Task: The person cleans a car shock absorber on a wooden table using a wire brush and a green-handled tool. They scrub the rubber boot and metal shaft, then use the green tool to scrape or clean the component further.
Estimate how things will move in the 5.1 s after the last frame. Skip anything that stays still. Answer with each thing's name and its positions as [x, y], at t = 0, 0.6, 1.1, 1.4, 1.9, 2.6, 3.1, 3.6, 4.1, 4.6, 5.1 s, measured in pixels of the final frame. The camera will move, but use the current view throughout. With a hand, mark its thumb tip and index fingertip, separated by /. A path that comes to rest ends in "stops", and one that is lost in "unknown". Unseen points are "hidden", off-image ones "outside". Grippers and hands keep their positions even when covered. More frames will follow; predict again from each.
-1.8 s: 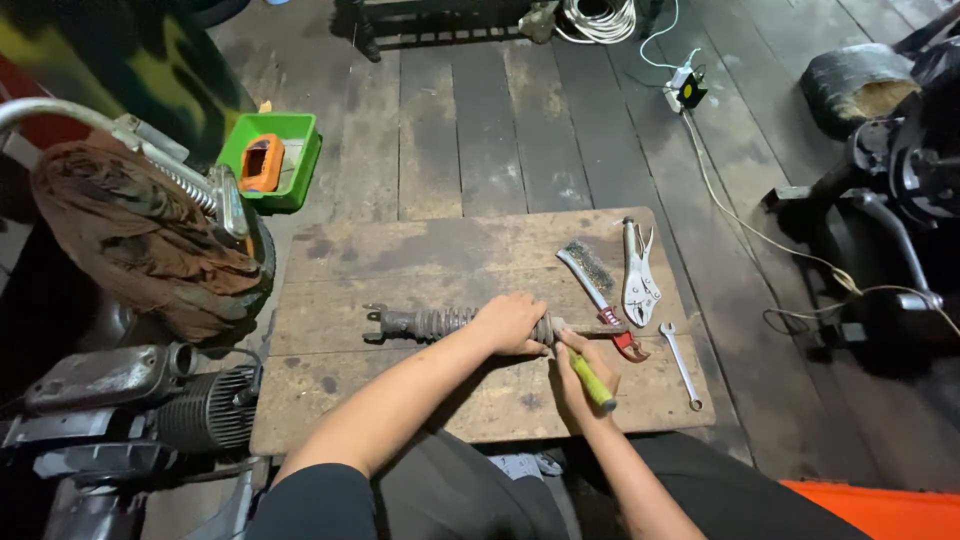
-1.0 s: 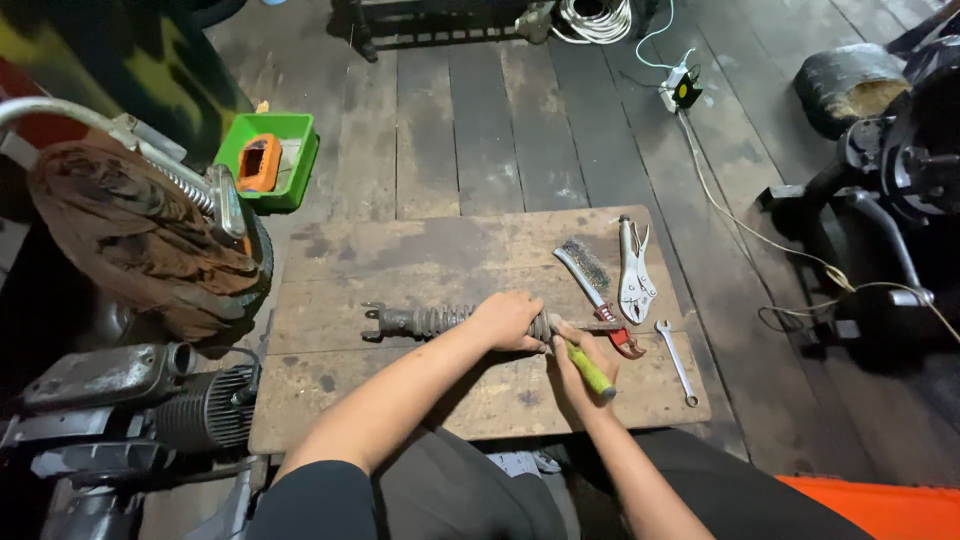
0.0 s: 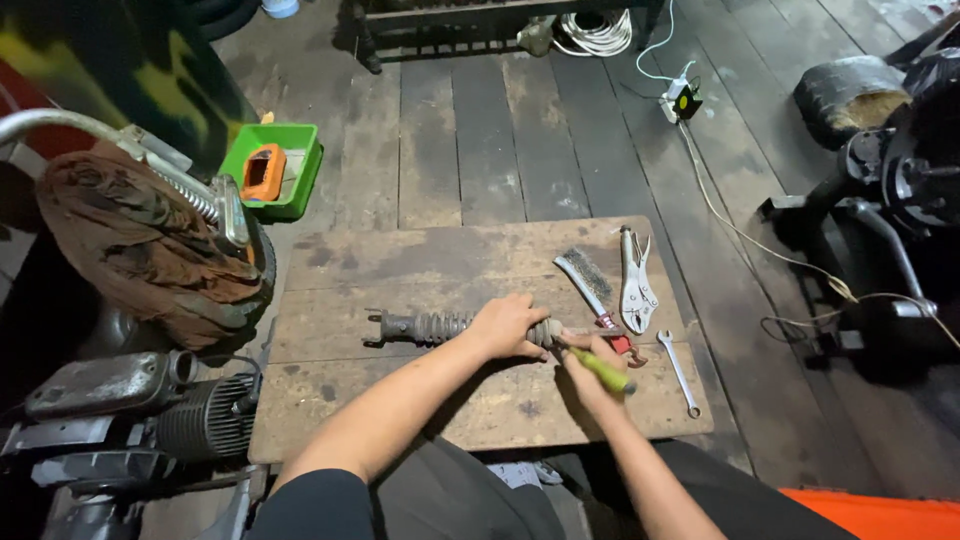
green-handled scraping tool: [602, 369] [626, 305] [624, 306] [622, 313] [604, 326] [604, 301] [594, 299] [594, 303] [586, 302] [585, 305] [613, 336]
right hand: [562, 350]/[562, 341] [576, 321]/[576, 315] [577, 320]/[579, 314] [571, 318]/[575, 313] [562, 321]/[571, 336] [568, 318]/[572, 321] [562, 314]/[572, 322] [564, 323]/[568, 325] [560, 324]/[574, 340] [560, 325]/[571, 344] [560, 315]/[577, 323]

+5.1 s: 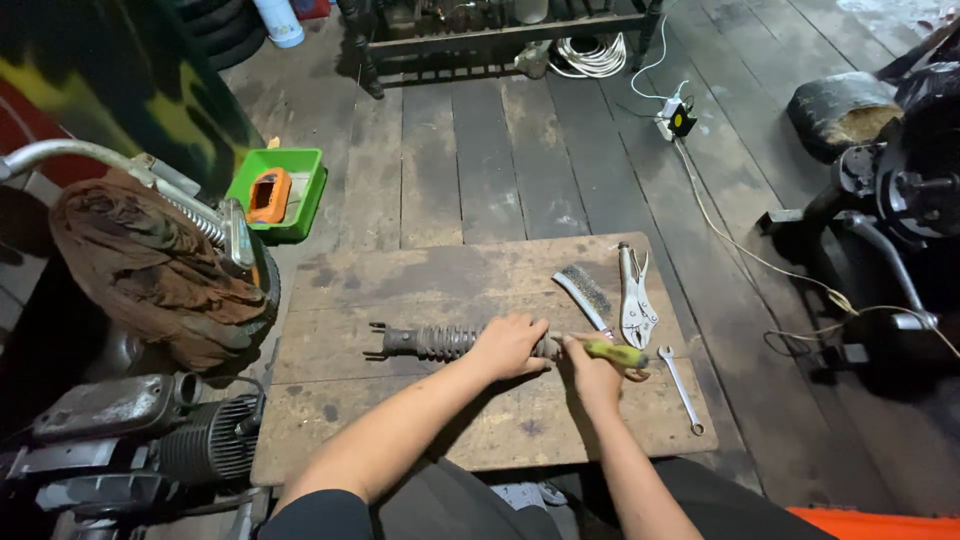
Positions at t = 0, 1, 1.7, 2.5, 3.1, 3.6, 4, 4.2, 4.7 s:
green-handled scraping tool: [614, 353] [594, 373] [598, 388] [586, 399] [594, 381] [587, 388] [620, 348] stops
right hand: [559, 333]/[577, 340] [560, 346]/[562, 346] [561, 360]/[564, 358] [557, 371]/[558, 367] [561, 352]/[564, 349] [558, 358]/[560, 353] [570, 349]/[570, 343] stops

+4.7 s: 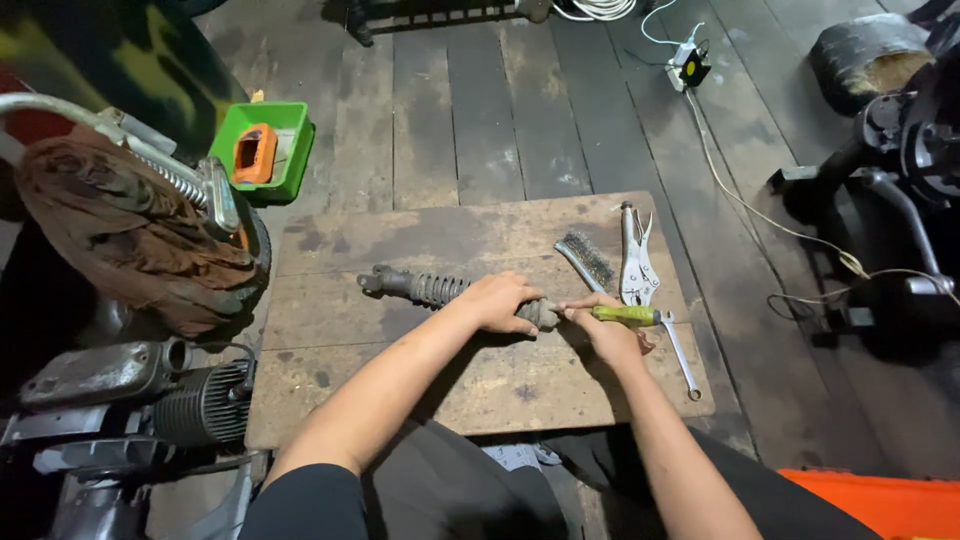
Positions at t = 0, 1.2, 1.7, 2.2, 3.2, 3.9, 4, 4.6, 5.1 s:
right hand: [563, 317]/[562, 308] [566, 317]/[567, 310] [568, 317]/[569, 313] [565, 311]/[569, 305] [565, 310]/[570, 303] [564, 307]/[570, 301] [565, 304]/[570, 298] [568, 305]/[575, 302] [566, 297]/[573, 296]

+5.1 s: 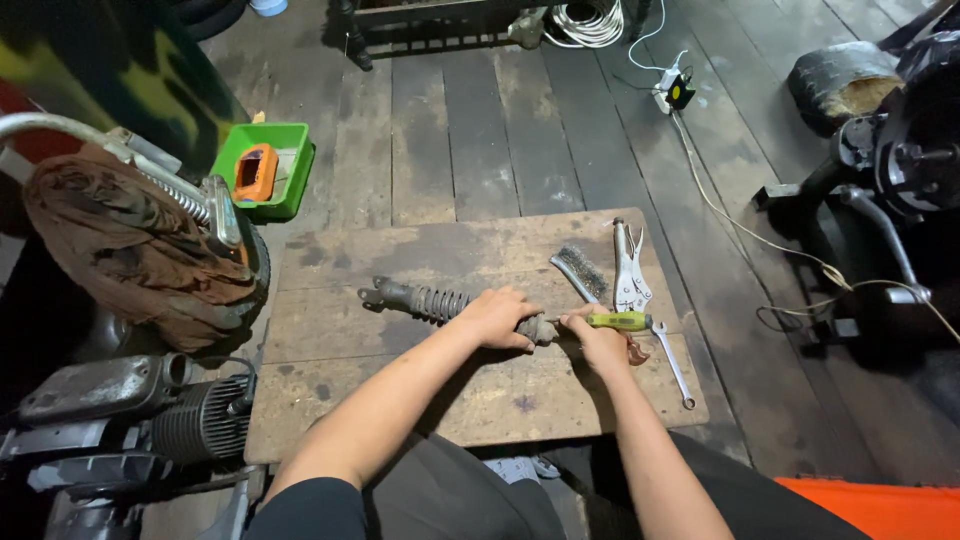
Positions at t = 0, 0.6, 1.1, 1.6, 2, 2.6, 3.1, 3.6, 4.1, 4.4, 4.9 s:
dirty coil-spring shock absorber: [454, 306] [452, 313] [453, 319] [460, 317] [461, 329] [459, 338] [452, 328] [453, 331] stops
left hand: [533, 348]/[542, 309] [535, 347]/[538, 317] [532, 352]/[537, 322] [539, 351]/[534, 320] [531, 349]/[538, 325] [528, 358]/[534, 339] [536, 376]/[536, 331] stops
right hand: [561, 310]/[568, 308] [559, 317]/[566, 315] [561, 323]/[566, 319] [559, 320]/[568, 317] [547, 327]/[575, 329] [566, 331]/[564, 334] [567, 337]/[562, 337] [564, 333]/[562, 333] [561, 335]/[561, 335] stops

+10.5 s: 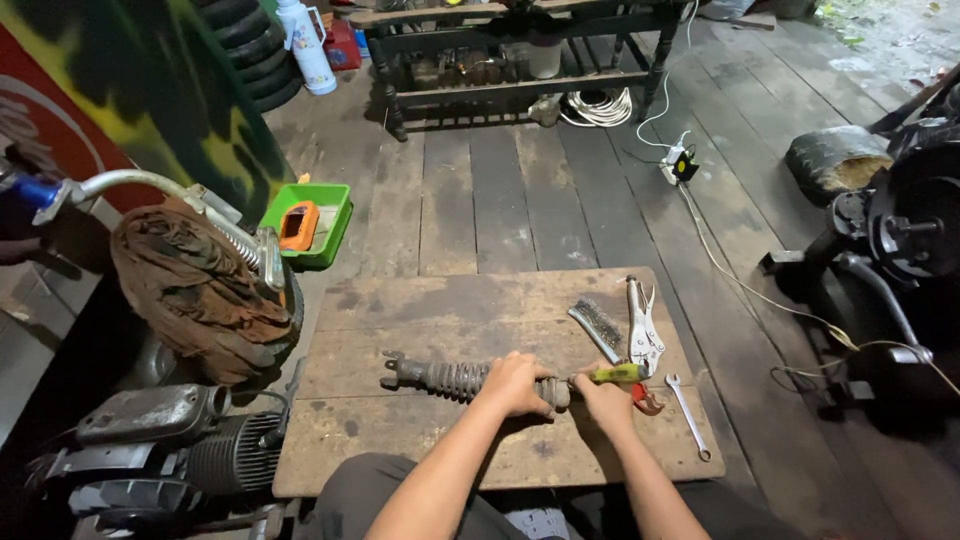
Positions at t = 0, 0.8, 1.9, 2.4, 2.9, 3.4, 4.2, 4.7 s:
dirty coil-spring shock absorber: [474, 381] [473, 380] [472, 395] [468, 403] [467, 399] stops
green-handled scraping tool: [614, 374] [619, 372] [622, 399] [613, 392] [619, 393] [614, 399] stops
left hand: [554, 415]/[549, 378] [553, 416]/[548, 380] [540, 432]/[536, 393] [542, 429]/[536, 380] [554, 432]/[536, 383] [549, 422]/[537, 396] stops
right hand: [561, 376]/[580, 396] [563, 369]/[580, 380] [579, 398]/[578, 402] [572, 388]/[574, 395] [574, 391]/[575, 396] stops

